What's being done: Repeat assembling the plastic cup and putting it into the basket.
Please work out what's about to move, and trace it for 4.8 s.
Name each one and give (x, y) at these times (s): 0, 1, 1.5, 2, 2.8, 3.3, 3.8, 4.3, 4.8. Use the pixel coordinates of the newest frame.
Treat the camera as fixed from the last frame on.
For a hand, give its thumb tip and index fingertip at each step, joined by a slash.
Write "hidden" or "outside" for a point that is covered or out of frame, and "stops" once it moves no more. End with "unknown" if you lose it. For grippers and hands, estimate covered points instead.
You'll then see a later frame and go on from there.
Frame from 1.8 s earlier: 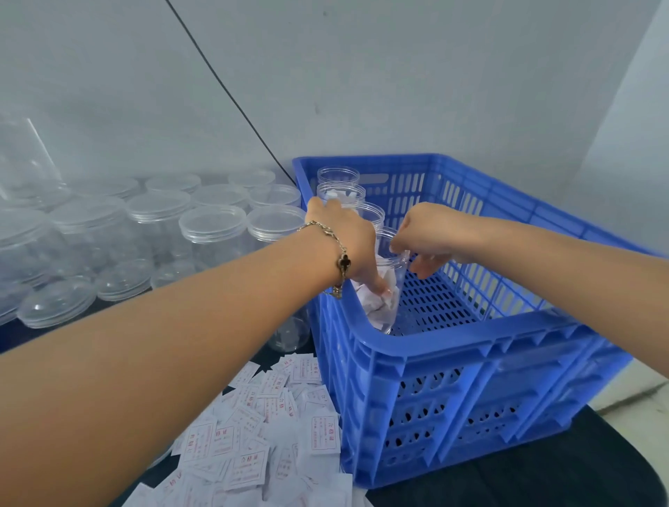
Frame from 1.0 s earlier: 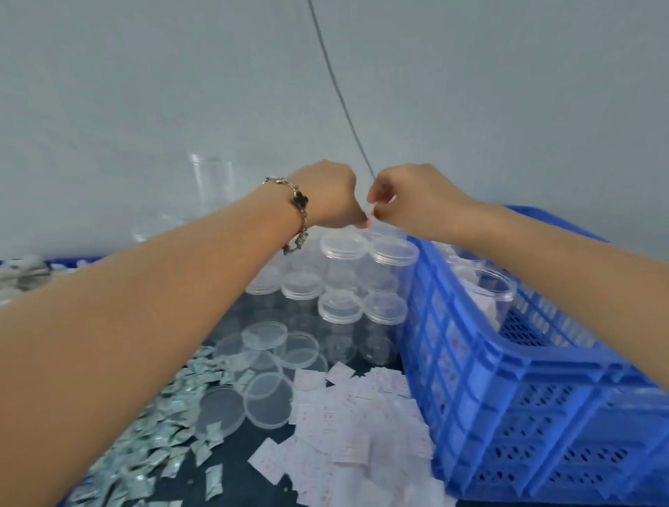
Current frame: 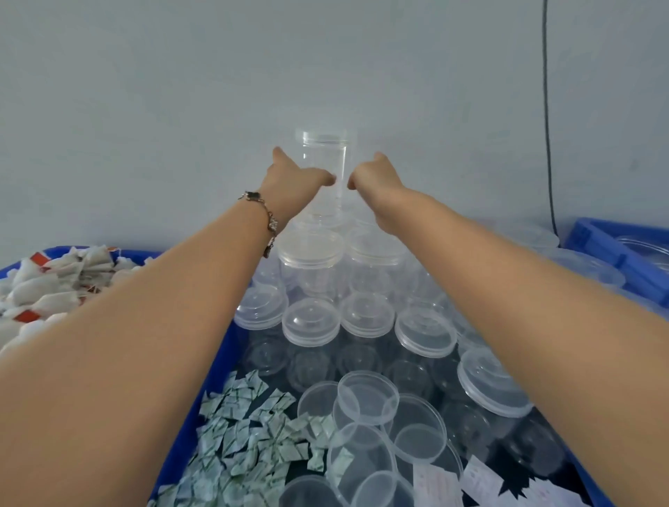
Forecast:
clear plastic jar: (322, 178) (340, 492) outside outside outside outside outside outside outside
clear round plastic lid: (323, 137) (342, 390) outside outside outside outside (326, 490) stops
left hand: (330, 175)/(280, 151) outside/(311, 408) outside outside outside outside outside outside outside
right hand: (358, 185)/(376, 159) outside/(430, 398) outside outside outside outside (250, 489)/(243, 425) (121, 401)/(124, 386) outside

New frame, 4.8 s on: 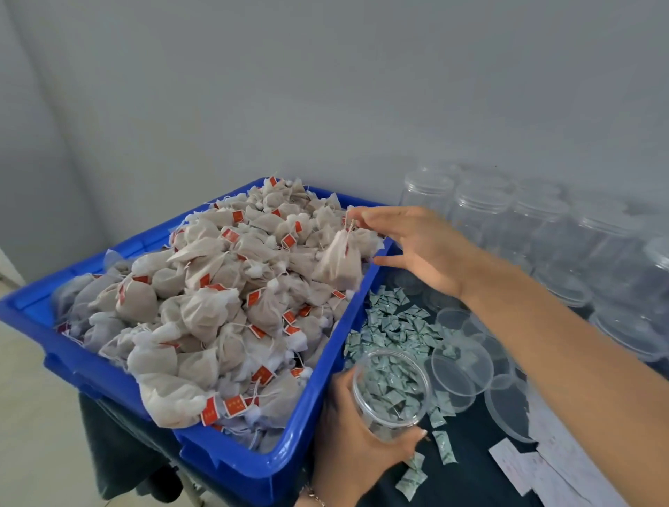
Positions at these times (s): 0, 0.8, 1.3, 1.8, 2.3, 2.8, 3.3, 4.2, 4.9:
white tea bag with red tag: (340, 261) (384, 365) (389, 416) (393, 412) hidden hidden hidden hidden hidden
white tea bag with red tag: hidden hidden (303, 344) (375, 334) (388, 414) (388, 414) hidden hidden hidden
white tea bag with red tag: hidden (265, 311) (265, 311) (265, 311) (265, 311) (378, 348) (388, 397) hidden hidden
white tea bag with red tag: hidden hidden hidden hidden hidden (297, 336) (306, 330) (381, 397) hidden
white tea bag with red tag: hidden hidden hidden hidden hidden (260, 351) (260, 351) (260, 351) (276, 341)
left hand: (425, 449)/(370, 366) (425, 445)/(369, 367) (420, 428)/(374, 363) (426, 444)/(366, 367) (423, 434)/(373, 360) (421, 438)/(365, 367) (418, 430)/(363, 361) (422, 435)/(365, 365) unknown
right hand: (358, 219)/(344, 213) (386, 320)/(371, 311) (305, 330)/(308, 334) (394, 301)/(398, 309) (273, 297)/(257, 276) (376, 328)/(364, 320) (321, 314)/(316, 312) (326, 311)/(332, 318) (304, 308)/(296, 323)

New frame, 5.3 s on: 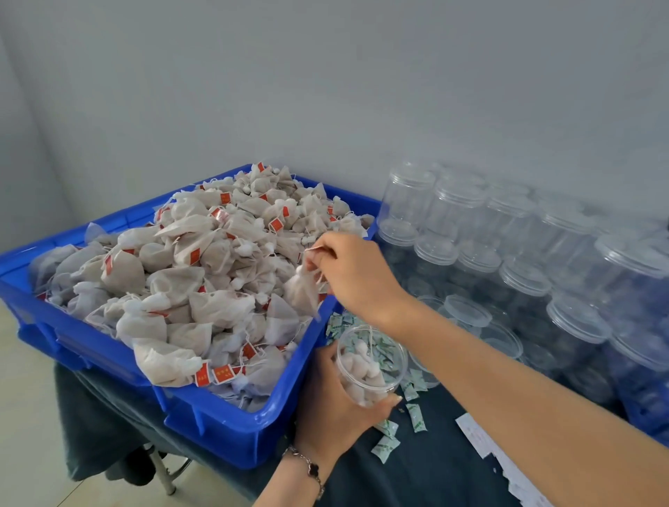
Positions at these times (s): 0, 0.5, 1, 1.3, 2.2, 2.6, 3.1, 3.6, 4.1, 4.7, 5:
clear plastic jar: hidden (369, 368) (364, 360) (368, 368) (403, 450) stops
white tea bag with red tag: (303, 291) (374, 355) (370, 364) (367, 369) (412, 444) (413, 444) (412, 443) (410, 443) (410, 441) (414, 443) (400, 440)
small green sachet: hidden hidden hidden hidden hidden (438, 377) (402, 467) stops
white paper label: hidden hidden hidden hidden hidden hidden hidden (497, 433) (509, 435) (492, 427) (416, 441)
right hand: (315, 246)/(311, 263) (382, 309)/(369, 313) (316, 354)/(356, 393) (349, 334)/(370, 364) (407, 410)/(397, 394) (439, 371)/(436, 366) (478, 413)/(470, 392) (512, 505)/(494, 462) (515, 449)/(509, 424) (504, 426)/(522, 425) (442, 458)/(427, 445)

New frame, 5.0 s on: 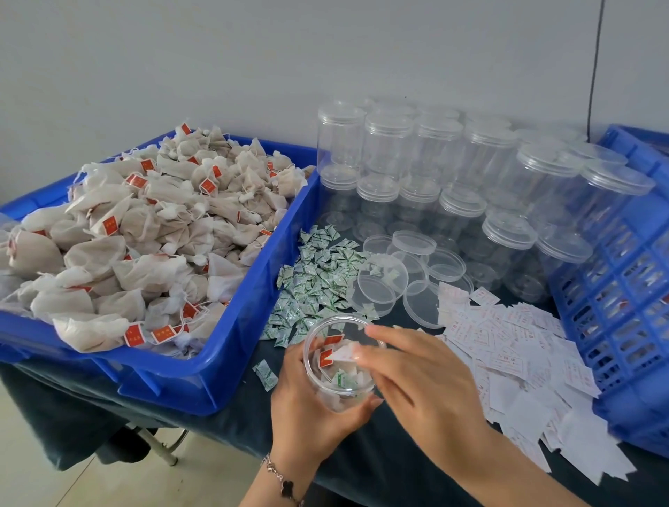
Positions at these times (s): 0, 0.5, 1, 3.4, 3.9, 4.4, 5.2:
clear plastic jar: (344, 364) (401, 339) outside hidden outside stops
white tea bag with red tag: (337, 358) (404, 328) hidden hidden hidden hidden hidden
white paper label: (346, 353) (399, 355) outside hidden hidden hidden hidden
left hand: (379, 394)/(325, 336) (442, 375)/(389, 309) outside unknown
right hand: (368, 361)/(354, 354) (432, 367)/(420, 356) outside unknown

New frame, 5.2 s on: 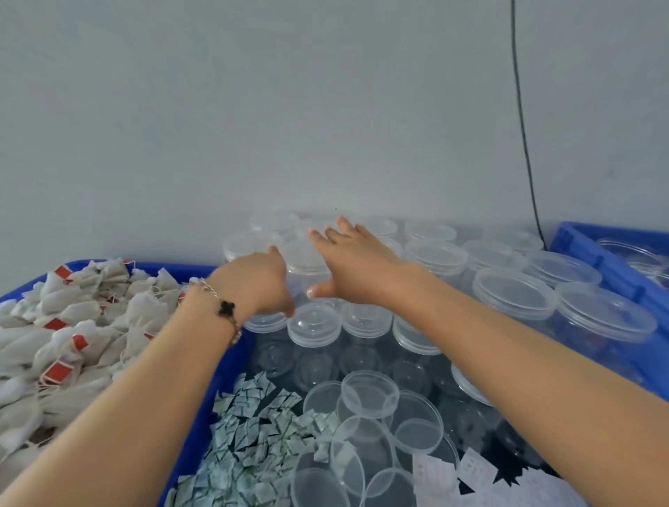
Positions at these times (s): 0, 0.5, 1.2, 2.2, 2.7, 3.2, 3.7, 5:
clear plastic jar: (310, 287) (310, 298) outside outside outside outside outside outside
clear round plastic lid: (307, 257) (310, 255) outside outside outside outside outside outside
left hand: (289, 306)/(271, 255) (315, 286)/(291, 266) outside outside outside outside outside outside
right hand: (307, 289)/(311, 226) (311, 269)/(297, 245) outside outside outside outside outside outside

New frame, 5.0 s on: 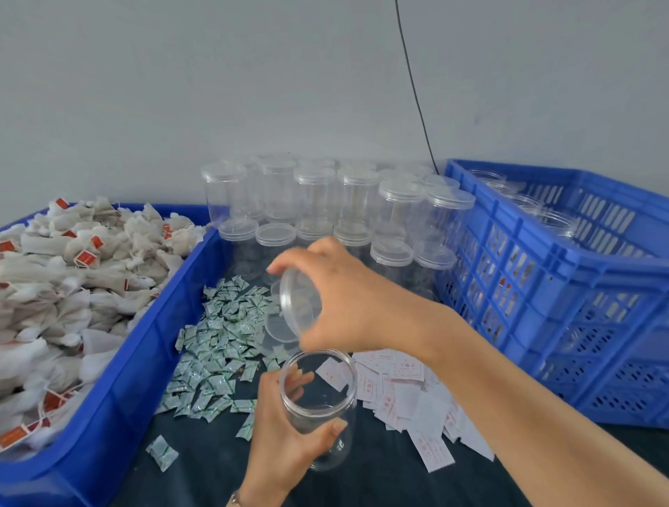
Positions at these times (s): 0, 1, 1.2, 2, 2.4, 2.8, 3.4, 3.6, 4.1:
clear plastic jar: (320, 408) (233, 340) (206, 326) (212, 285) (212, 284) (207, 288) (205, 335) (204, 352) (210, 356)
clear round plastic lid: (299, 301) (291, 373) stops
white tea bag with red tag: hidden hidden hidden (176, 239) (201, 193) (203, 235) (207, 349) (206, 366) (212, 372)
white tea bag with red tag: hidden hidden hidden (100, 350) (100, 350) (100, 350) (100, 350) (100, 350) (96, 335)
left hand: (344, 423)/(303, 368) (259, 346)/(212, 314) (236, 327)/(188, 302) (245, 290)/(192, 272) (244, 284)/(189, 276) (237, 289)/(184, 282) (245, 350)/(178, 314) (240, 366)/(179, 333) (238, 369)/(185, 347)
right hand: (304, 331)/(281, 270) (282, 287)/(268, 282) (248, 275)/(235, 272) (180, 233)/(175, 228) (202, 189)/(202, 186) (196, 242)/(187, 226) (117, 294)/(107, 293) (114, 310)/(107, 312) (100, 316)/(106, 313)

